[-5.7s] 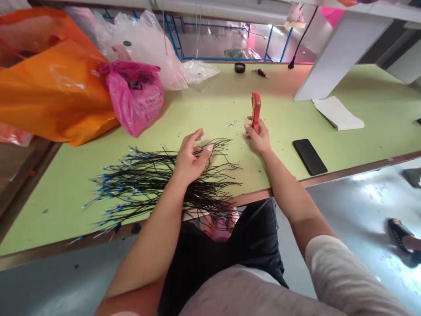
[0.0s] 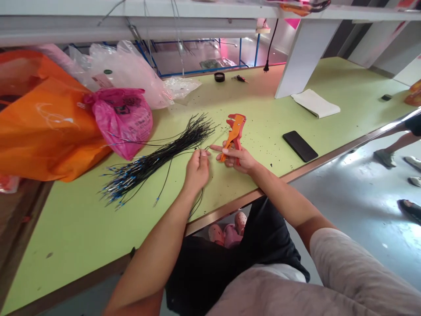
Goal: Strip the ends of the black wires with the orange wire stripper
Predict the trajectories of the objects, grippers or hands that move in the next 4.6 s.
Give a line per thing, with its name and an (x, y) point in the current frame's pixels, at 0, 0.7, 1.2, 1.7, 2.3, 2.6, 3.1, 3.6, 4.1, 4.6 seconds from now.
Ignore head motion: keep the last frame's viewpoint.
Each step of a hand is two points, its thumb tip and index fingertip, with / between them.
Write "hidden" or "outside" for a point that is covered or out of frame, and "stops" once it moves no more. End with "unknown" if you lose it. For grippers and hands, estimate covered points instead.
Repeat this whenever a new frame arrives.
orange wire stripper: (234, 134) (239, 131) (227, 137) (242, 130) (229, 137) (235, 134) (241, 129) (231, 135) stops
pair of black wires: (201, 193) (190, 199) (189, 200) (184, 199) (178, 197) (184, 198) (188, 179) (186, 180) stops
left hand: (206, 150)/(209, 156) (214, 166)/(213, 172) (212, 171)/(211, 170) unknown
right hand: (222, 150)/(225, 146) (223, 151)/(227, 143) (218, 162)/(218, 151) (224, 148)/(229, 139) (216, 159)/(221, 151) (220, 153)/(224, 145) (224, 149)/(229, 141) (215, 157)/(221, 149) stops

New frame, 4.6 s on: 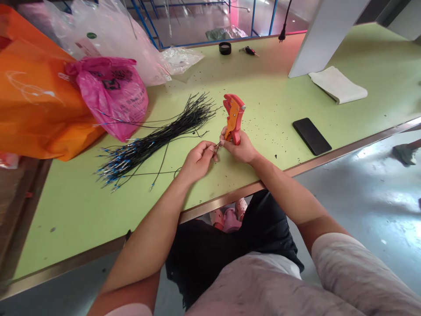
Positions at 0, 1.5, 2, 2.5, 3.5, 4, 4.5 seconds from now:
orange wire stripper: (233, 118) (205, 141) (203, 147) stops
pair of black wires: (182, 169) (170, 170) (170, 169) (170, 169) stops
left hand: (217, 149)/(216, 151) (209, 146)/(199, 145) unknown
right hand: (215, 143)/(223, 136) (216, 147)/(216, 132) (211, 148)/(214, 137) (215, 146)/(221, 146) (212, 148)/(215, 137) stops

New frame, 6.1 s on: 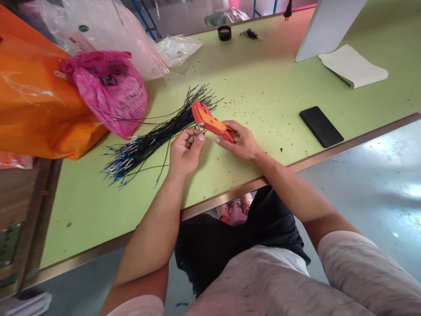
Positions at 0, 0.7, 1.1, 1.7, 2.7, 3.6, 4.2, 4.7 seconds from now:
orange wire stripper: (212, 124) (199, 142) (199, 143) (199, 142) (198, 145) stops
pair of black wires: (170, 165) (167, 165) (181, 188) (182, 187) (181, 186) (181, 186) (182, 185) hidden
left hand: (206, 134)/(201, 137) (208, 140)/(198, 138) (206, 139)/(195, 139) (208, 144)/(195, 140) (204, 145)/(196, 141) (203, 149)/(194, 142) (194, 148)/(192, 144) unknown
right hand: (214, 140)/(217, 128) (213, 144)/(212, 124) (210, 148)/(210, 121) (210, 149)/(210, 121) (210, 149)/(215, 133) (208, 151)/(212, 128) stops

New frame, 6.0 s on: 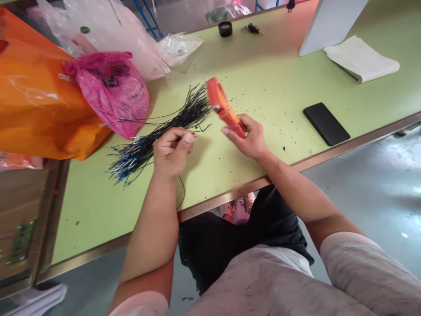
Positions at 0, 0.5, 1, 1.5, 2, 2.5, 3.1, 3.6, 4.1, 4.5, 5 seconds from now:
orange wire stripper: (224, 109) (233, 100) (229, 104) (300, 71) (271, 78) (236, 98) (216, 100) (242, 84) (215, 98) (221, 90) (220, 94)
pair of black wires: (182, 182) (169, 176) (155, 168) (203, 161) stops
pair of black wires: hidden hidden hidden hidden hidden (186, 135) (159, 115) (169, 133) (171, 141) (180, 147) (182, 144)
right hand: (219, 131)/(229, 130) (226, 119)/(234, 121) (222, 124)/(231, 119) (278, 92)/(271, 87) (256, 99)/(254, 97) (227, 114)/(237, 117) (195, 92)/(206, 115) (225, 89)/(233, 105) (208, 122)/(217, 120) (216, 127)/(217, 120) (214, 129)/(218, 123)

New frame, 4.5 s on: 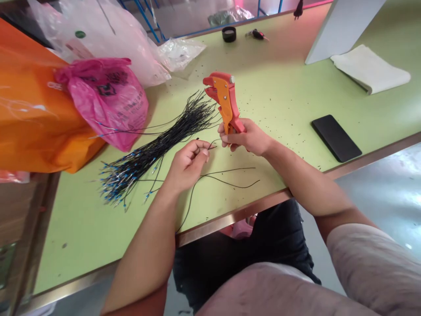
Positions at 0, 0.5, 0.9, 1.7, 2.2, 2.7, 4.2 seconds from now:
orange wire stripper: (227, 104) (226, 107) (213, 133) (217, 115) (206, 134) (202, 145) (197, 147)
pair of black wires: (181, 162) (183, 160) (187, 173) (175, 158) (170, 161) (165, 167) (156, 169)
left hand: (211, 151)/(210, 149) (208, 146)/(206, 147) (221, 163)/(218, 164) (204, 137)/(204, 145) (206, 142)/(201, 147) (208, 150)/(203, 152) (206, 152)/(194, 144)
right hand: (221, 142)/(222, 134) (219, 144)/(222, 138) (229, 162)/(227, 156) (213, 142)/(223, 135) (216, 147)/(214, 133) (218, 144)/(211, 126) (204, 162)/(213, 132)

